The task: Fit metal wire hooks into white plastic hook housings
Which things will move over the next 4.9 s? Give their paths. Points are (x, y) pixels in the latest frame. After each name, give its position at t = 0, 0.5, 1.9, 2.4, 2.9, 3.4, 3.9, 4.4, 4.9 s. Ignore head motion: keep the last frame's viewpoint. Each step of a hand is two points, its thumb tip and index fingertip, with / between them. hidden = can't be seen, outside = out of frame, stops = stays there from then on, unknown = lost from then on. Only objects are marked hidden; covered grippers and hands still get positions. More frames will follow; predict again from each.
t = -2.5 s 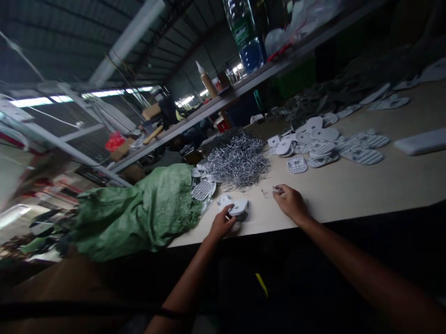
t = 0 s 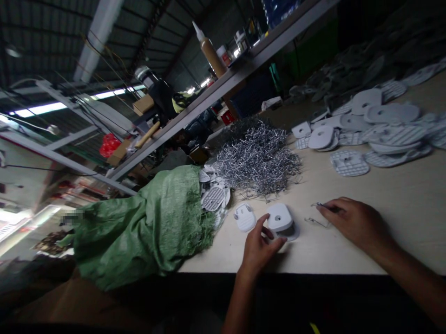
white plastic two-piece housing: (282, 221) (282, 221) (282, 221) (282, 221) (282, 221) (282, 221) (288, 223) (288, 226) (292, 224)
bent metal wire hook: (318, 217) (323, 209) (298, 244) (298, 241) (298, 239) (296, 237) (303, 249) (297, 247) (303, 241)
left hand: (284, 239)/(268, 216) (288, 229)/(272, 207) (294, 240)/(298, 251) (294, 237)/(297, 245) (294, 238)/(289, 230) (291, 233)/(294, 232) (296, 245)/(292, 238) (289, 239)/(291, 223) (290, 235)/(292, 222)
right hand: (320, 206)/(324, 212) (330, 200)/(337, 203) (302, 240)/(305, 235) (299, 235)/(307, 236) (299, 234)/(307, 232) (297, 227)/(307, 223) (305, 241)/(317, 239) (306, 241)/(310, 232) (310, 238)/(310, 217)

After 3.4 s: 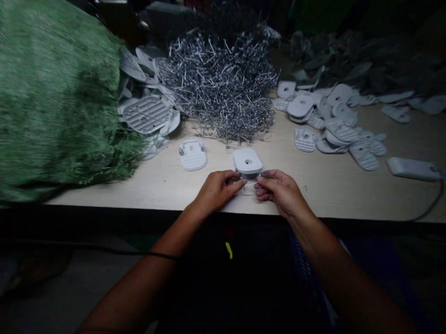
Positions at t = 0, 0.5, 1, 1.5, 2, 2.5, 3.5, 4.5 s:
white plastic two-piece housing: (247, 164) (249, 174) (251, 177) (253, 175) (253, 176) (252, 180) (325, 193) hidden
bent metal wire hook: (250, 187) (253, 198) (250, 195) (255, 192) hidden hidden hidden hidden
left hand: (246, 183)/(245, 183) (247, 194)/(242, 188) (245, 188)/(250, 174) (243, 185)/(250, 174) (247, 182)/(250, 174) (240, 180)/(244, 169) (245, 176)/(241, 160) (249, 177)/(246, 166)
right hand: (256, 179)/(262, 178) (259, 192)/(265, 192) (260, 192)/(263, 185) (265, 190)/(267, 173) (266, 183)/(264, 173) (269, 179)/(271, 170) (338, 197)/(324, 193) unknown

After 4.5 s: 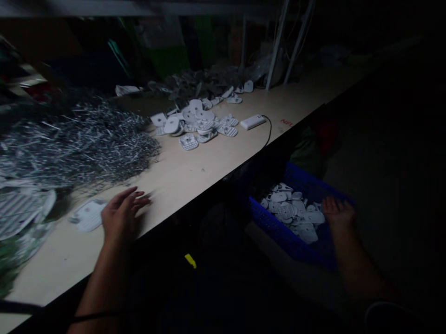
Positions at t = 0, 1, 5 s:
large white ribbed housing plate: (17, 212) (17, 212) (10, 221)
left hand: (142, 194)/(139, 189) (137, 194)/(140, 191) outside

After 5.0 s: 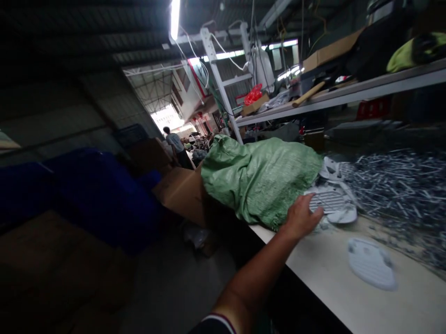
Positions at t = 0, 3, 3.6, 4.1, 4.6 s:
large white ribbed housing plate: (328, 201) hidden hidden (409, 325) (340, 269)
left hand: (323, 210)/(316, 194) (396, 315)/(396, 301) unknown

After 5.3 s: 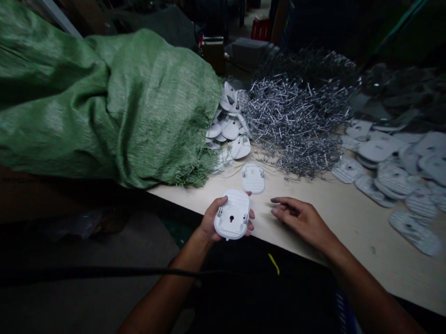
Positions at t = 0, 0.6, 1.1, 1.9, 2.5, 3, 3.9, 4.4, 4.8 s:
large white ribbed housing plate: (232, 214) (263, 204) (262, 202) (259, 206) (259, 209) (262, 213) (262, 210) (263, 210) (266, 213)
white housing cover plate: (415, 232) (415, 232) (415, 232) (408, 224) (339, 211) (308, 209) (299, 219) (299, 218) (290, 220)
left hand: (227, 198)/(251, 196) (248, 201)/(261, 196) (280, 200)/(282, 189) (269, 194)/(279, 189) (265, 194)/(280, 191) (271, 203)/(282, 195) (272, 201)/(275, 188) (276, 204)/(277, 189) (271, 197)/(282, 189)
right hand: (273, 210)/(270, 202) (292, 200)/(287, 204) (290, 230)/(274, 225) (407, 232)/(393, 225) (365, 207)/(363, 203) (302, 222)/(315, 191) (303, 234)/(298, 197) (301, 239)/(299, 196) (279, 242)/(301, 201)

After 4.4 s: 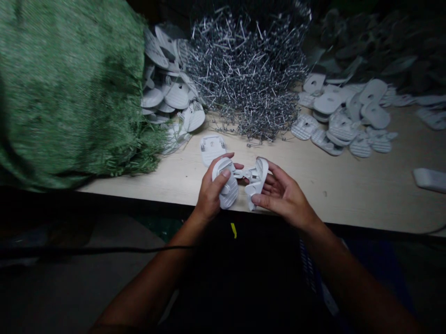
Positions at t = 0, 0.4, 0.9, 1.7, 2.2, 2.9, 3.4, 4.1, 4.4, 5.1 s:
large white ribbed housing plate: (226, 182) (227, 185) (230, 187) (229, 181) (245, 178) (253, 182) stops
white housing cover plate: (257, 182) (250, 186) (251, 188) (244, 179) (253, 169) (260, 171) stops
left hand: (230, 171)/(233, 156) (219, 163)/(235, 155) (220, 168)/(238, 161) (225, 165)/(235, 156) (245, 172)/(242, 156) (202, 181)/(203, 171) (207, 183)/(209, 170) (207, 180)/(207, 164) (206, 180)/(207, 167) (207, 181)/(209, 176)
right hand: (253, 201)/(256, 159) (236, 209)/(255, 162) (236, 214)/(258, 166) (236, 208)/(251, 157) (279, 163)/(282, 139) (300, 136)/(296, 140) (307, 138)/(303, 142) (310, 135)/(303, 138) (315, 134)/(307, 139) (306, 129)/(302, 122)

